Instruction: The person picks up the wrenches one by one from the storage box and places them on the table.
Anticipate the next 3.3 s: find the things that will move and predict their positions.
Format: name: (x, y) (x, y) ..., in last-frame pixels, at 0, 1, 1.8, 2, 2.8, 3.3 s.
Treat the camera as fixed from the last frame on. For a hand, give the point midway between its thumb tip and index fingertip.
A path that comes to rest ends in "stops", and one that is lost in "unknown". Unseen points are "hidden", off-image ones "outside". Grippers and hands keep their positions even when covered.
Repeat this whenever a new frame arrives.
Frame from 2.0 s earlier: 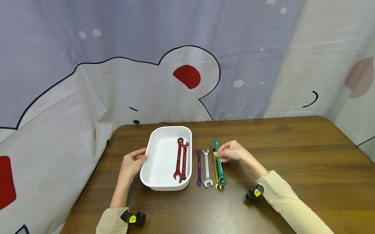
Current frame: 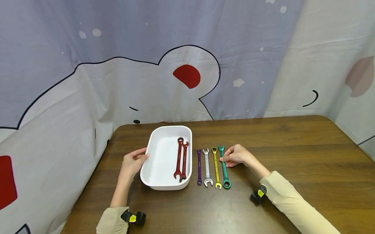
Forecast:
right hand: (219, 158) (221, 157) (221, 157) (221, 156) (213, 152) unknown

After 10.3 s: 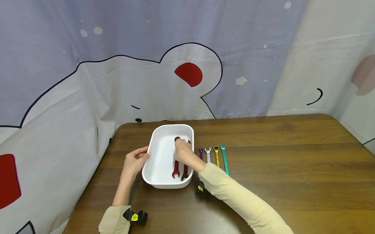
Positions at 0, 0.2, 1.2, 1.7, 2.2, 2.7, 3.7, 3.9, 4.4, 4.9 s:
red ratchet wrench: (176, 161) (177, 161) (175, 158) (175, 158) (175, 158) (174, 158) (173, 158) (173, 158) (171, 157) (169, 155)
right hand: (175, 151) (175, 152) (174, 154) (173, 155) (173, 155) (173, 155) (173, 155) (172, 155) (169, 154) (167, 152)

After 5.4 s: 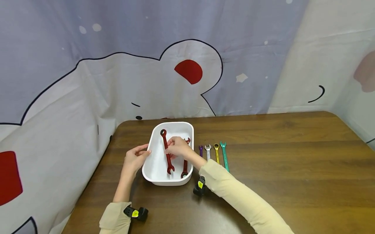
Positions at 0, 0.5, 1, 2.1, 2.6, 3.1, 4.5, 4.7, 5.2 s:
red ratchet wrench: (168, 152) (167, 152) (172, 152) (188, 151) (195, 154) (205, 154) (222, 157) (223, 158) (227, 159)
right hand: (165, 149) (165, 149) (169, 148) (184, 148) (192, 150) (202, 150) (217, 153) (219, 153) (223, 154)

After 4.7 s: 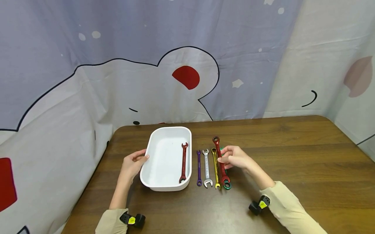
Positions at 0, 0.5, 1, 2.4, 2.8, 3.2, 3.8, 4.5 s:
red ratchet wrench: (221, 161) (225, 162) (231, 165) (232, 166) stops
right hand: (217, 157) (221, 158) (226, 161) (227, 162) stops

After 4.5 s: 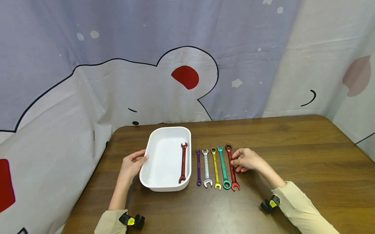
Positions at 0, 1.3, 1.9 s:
right hand: (229, 160) (217, 157) unknown

